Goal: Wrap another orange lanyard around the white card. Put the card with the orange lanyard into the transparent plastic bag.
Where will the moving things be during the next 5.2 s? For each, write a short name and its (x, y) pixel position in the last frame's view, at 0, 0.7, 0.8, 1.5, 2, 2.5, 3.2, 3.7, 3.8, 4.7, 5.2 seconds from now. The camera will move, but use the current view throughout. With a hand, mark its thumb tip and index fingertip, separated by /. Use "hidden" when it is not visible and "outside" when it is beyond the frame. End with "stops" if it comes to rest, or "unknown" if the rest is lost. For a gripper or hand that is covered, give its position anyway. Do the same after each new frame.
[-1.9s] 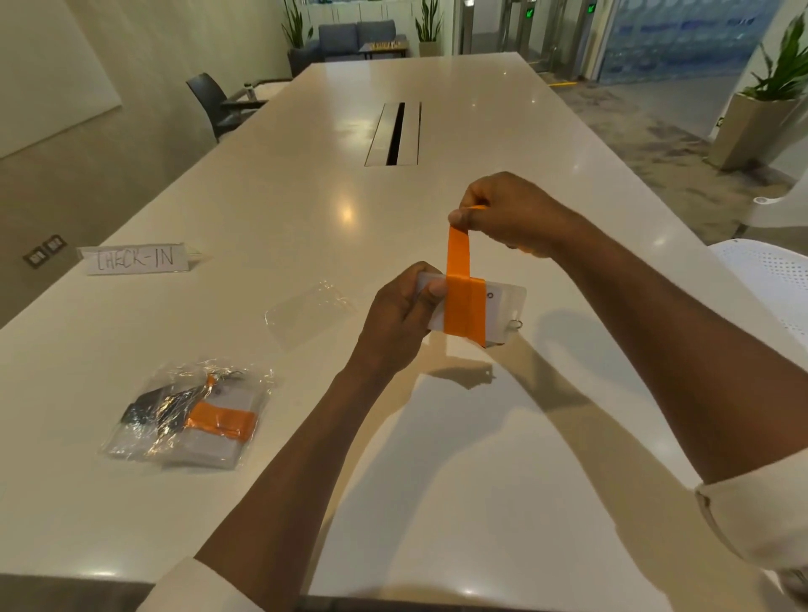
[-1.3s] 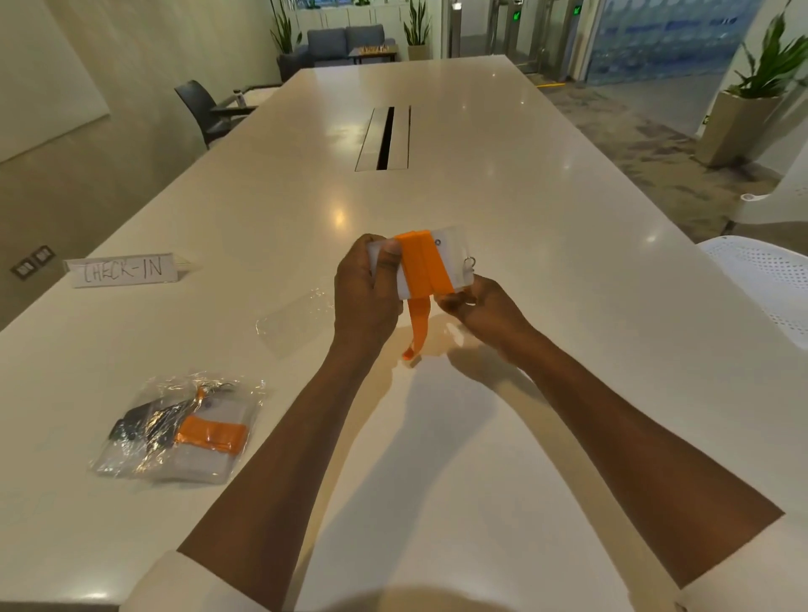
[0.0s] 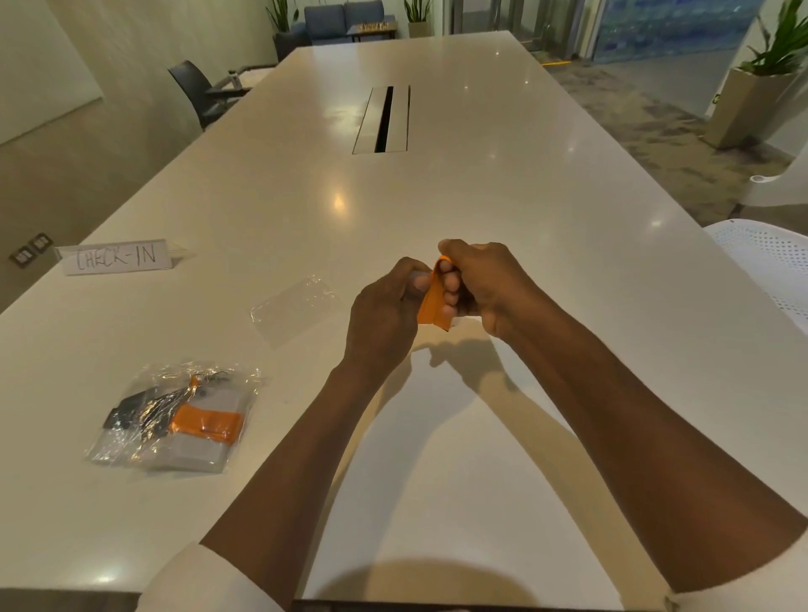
white card with orange lanyard: (438, 297) (428, 302) (437, 311) (396, 308) (401, 313) (435, 316) (443, 321) (443, 353) (443, 351) (451, 350) (459, 347)
transparent plastic bag: (293, 309) (293, 309) (293, 309) (293, 309) (293, 309) (329, 302) (330, 306) (316, 325) (316, 325) (314, 315) (314, 313)
left hand: (421, 272)/(428, 283) (419, 290)/(407, 303) (426, 294)/(410, 298) (375, 289)/(374, 297) (365, 290)/(369, 300) (364, 323)/(343, 327) (339, 330)/(339, 341) (431, 331)/(429, 327) (431, 335)/(428, 331) (385, 324)/(359, 316) (336, 338)/(334, 348)
right hand: (443, 244)/(440, 268) (428, 292)/(424, 283) (431, 291)/(431, 282) (405, 299)/(409, 287) (402, 314)/(409, 300) (429, 315)/(437, 302) (442, 322)/(446, 299) (439, 350)/(436, 334) (440, 347)/(441, 329) (459, 330)/(478, 305) (377, 333)/(373, 329)

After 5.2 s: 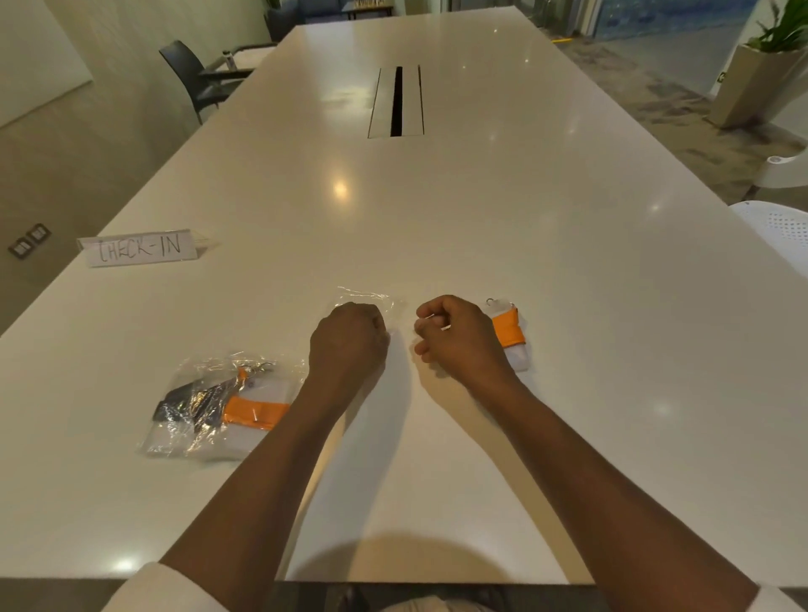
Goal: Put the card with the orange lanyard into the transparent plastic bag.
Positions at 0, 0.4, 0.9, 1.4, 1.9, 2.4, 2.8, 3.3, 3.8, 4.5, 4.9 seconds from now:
white card with orange lanyard: (508, 332) (508, 332) (508, 332) (508, 332) (508, 332) (508, 332) (508, 332) (493, 341) (519, 341) (528, 300) (496, 320)
transparent plastic bag: (361, 303) (372, 308) (349, 320) (342, 320) (349, 330) (391, 324) (406, 322) (450, 331) (476, 319) (456, 326) (466, 331)
left hand: (379, 327)/(378, 337) (379, 322)/(372, 329) (343, 315)/(340, 323) (336, 303)/(339, 300) (373, 357)/(353, 265) (422, 357)/(393, 282) (438, 341)/(398, 300) (470, 345)/(437, 320) (493, 345)/(475, 318) (471, 351)/(443, 302) (483, 361)/(450, 302)
right hand: (425, 322)/(420, 318) (384, 310)/(391, 329) (376, 314)/(372, 321) (361, 312)/(366, 330) (392, 310)/(389, 325) (405, 313)/(413, 328) (459, 308)/(453, 298) (506, 353)/(483, 301) (518, 338)/(520, 315) (524, 291)/(530, 279) (496, 308)/(503, 292)

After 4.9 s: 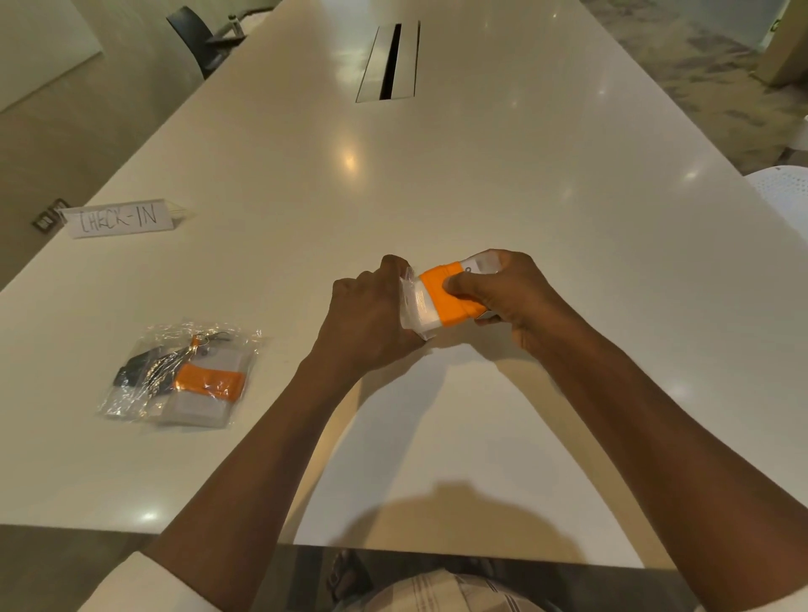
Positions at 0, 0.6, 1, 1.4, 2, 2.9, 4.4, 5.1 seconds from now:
white card with orange lanyard: (451, 291) (434, 302) (429, 300) (442, 302) (428, 290) (416, 294) (413, 317) (360, 357)
transparent plastic bag: (412, 303) (422, 308) (426, 306) (442, 309) (428, 295) (415, 286) (414, 312) (361, 355)
left hand: (434, 334)/(405, 273) (446, 327)/(419, 286) (440, 321)/(421, 283) (448, 328)/(438, 287) (452, 310)/(442, 262) (411, 266)/(415, 245) (394, 246)/(397, 263) (346, 313)/(329, 291)
right hand: (447, 279)/(461, 263) (427, 291)/(444, 280) (435, 287)/(436, 283) (435, 299)/(429, 308) (437, 278)/(426, 294) (429, 261)/(443, 228) (425, 250)/(428, 262) (377, 320)/(387, 313)

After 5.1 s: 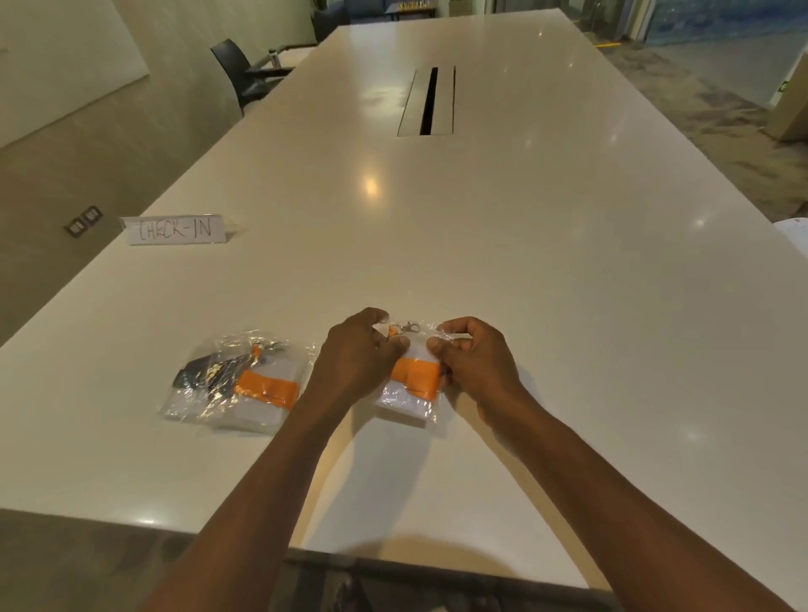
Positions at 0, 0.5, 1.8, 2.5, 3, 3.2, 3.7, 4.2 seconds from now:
white card with orange lanyard: (414, 375) (308, 389) (268, 383) (202, 351) (141, 320) (131, 317) (135, 311) (138, 312)
transparent plastic bag: (414, 374) (308, 387) (267, 381) (201, 350) (141, 320) (131, 317) (136, 309) (138, 310)
pile of bagged cards with black and orange lanyards: (236, 382) (236, 382) (257, 375) (177, 342) (119, 311) (109, 310) (106, 309) (113, 305)
left hand: (404, 332)/(385, 310) (298, 344)/(276, 309) (222, 377)/(201, 362) (147, 352)/(152, 331) (97, 320)/(105, 299) (92, 318)/(96, 295) (84, 290)/(70, 256) (102, 307)/(107, 273)
right hand: (430, 341)/(440, 335) (323, 357)/(338, 337) (252, 393)/(296, 340) (168, 356)/(219, 306) (108, 325)/(163, 284) (99, 322)/(152, 282) (117, 306)/(163, 266) (110, 307)/(167, 277)

